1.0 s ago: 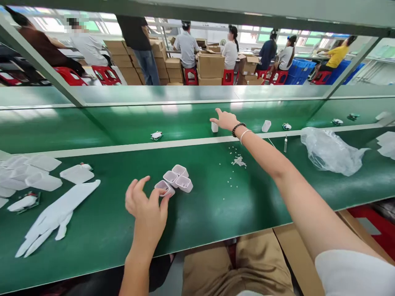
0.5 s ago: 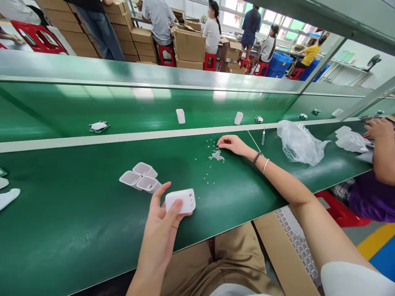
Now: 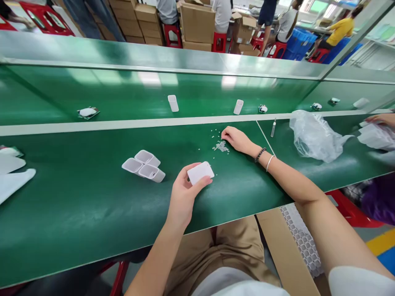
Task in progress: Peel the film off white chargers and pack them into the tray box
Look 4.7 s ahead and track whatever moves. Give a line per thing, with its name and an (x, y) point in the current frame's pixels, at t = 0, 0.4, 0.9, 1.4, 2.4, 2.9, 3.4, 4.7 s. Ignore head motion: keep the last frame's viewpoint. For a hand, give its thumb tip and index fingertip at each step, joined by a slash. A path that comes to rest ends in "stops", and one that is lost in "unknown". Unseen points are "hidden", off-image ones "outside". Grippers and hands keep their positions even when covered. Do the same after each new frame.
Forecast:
white charger shell: (201, 173) (202, 173) (200, 175) (201, 174) (202, 178) (203, 179) (204, 181) (201, 188)
left hand: (212, 175)/(202, 166) (210, 176)/(201, 164) (212, 177)/(198, 167) (214, 176)/(199, 166) (214, 181)/(202, 171) (213, 178)/(204, 173) (214, 182)/(204, 174) (217, 191)/(207, 179)
right hand: (223, 137)/(223, 140) (213, 163)/(212, 168) (214, 169)/(211, 174) (216, 169)/(211, 172) (209, 174)/(213, 172) (208, 176)/(213, 174) (210, 176)/(215, 176) (211, 191)/(215, 181)

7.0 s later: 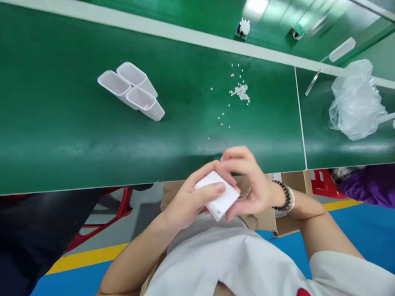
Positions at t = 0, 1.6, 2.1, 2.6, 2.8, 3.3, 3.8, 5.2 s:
white charger shell: (217, 195) (239, 202) (224, 3) outside stops
white charger shell: (146, 104) (146, 104) (146, 106) (151, 122) (157, 135) (191, 135) (196, 134) (197, 145)
right hand: (219, 222)/(218, 170) (224, 201)/(228, 187) (216, 22)/(223, 11) (198, 32)/(198, 12) (228, 113)/(228, 114) (230, 125)/(229, 131) (224, 128)/(219, 136) (213, 151)/(218, 150)

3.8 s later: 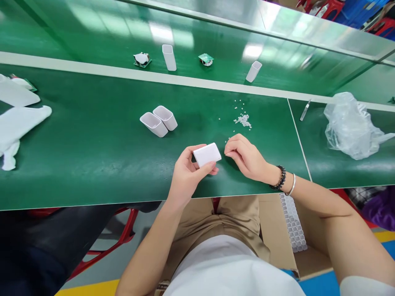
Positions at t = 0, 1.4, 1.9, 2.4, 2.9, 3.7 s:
white charger shell: (207, 155) (207, 164) (207, 165) (209, 165) (209, 163) (210, 170)
left hand: (218, 162)/(207, 149) (220, 173)/(203, 166) (223, 175)/(203, 166) (221, 175)/(204, 166) (220, 176)/(213, 155) (218, 183)/(214, 160)
right hand: (231, 151)/(227, 157) (222, 170)/(226, 170) (223, 170)/(224, 169) (220, 172)/(229, 169) (220, 176)/(228, 178) (222, 182)/(226, 183)

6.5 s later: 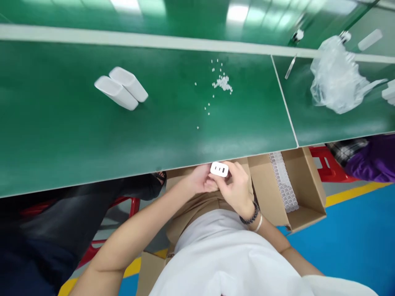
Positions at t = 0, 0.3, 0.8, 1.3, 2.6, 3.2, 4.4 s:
white charger shell: (219, 169) (249, 106) (199, 8) outside stops
white charger shell: (116, 93) (116, 93) (113, 95) (125, 135) (179, 131) (178, 132) (177, 137)
right hand: (213, 175)/(218, 169) (237, 119)/(239, 111) (191, 20)/(203, 1) (227, 84)/(226, 84) (196, 123)/(191, 127) (196, 125)/(191, 130) (188, 135)/(196, 135)

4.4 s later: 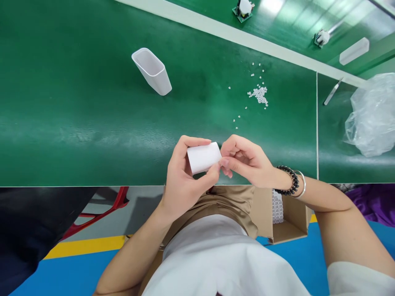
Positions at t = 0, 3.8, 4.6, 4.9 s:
white charger shell: (204, 157) (255, 228) (390, 95) outside
white charger shell: (152, 72) (152, 72) (152, 72) (157, 81)
left hand: (221, 164)/(209, 147) (240, 193)/(245, 216) (157, 96)/(140, 69) (171, 96)/(166, 97)
right hand: (220, 163)/(228, 162) (248, 228)/(253, 214) unknown

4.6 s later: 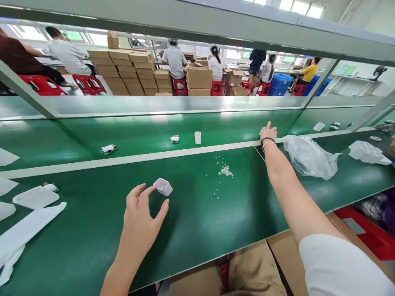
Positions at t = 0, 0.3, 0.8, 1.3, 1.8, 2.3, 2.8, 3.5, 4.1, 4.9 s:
white charger shell: (259, 162) (260, 134) stops
white charger shell: (163, 187) (166, 190) (180, 202) (192, 207) (195, 210) (194, 211) (190, 208) stops
left hand: (166, 200)/(158, 189) (174, 196)/(171, 197) (189, 206)/(172, 195) (195, 205)/(192, 205) (199, 207)/(194, 206) (197, 207)/(194, 205) (197, 210)/(192, 202) (194, 211)/(188, 207) stops

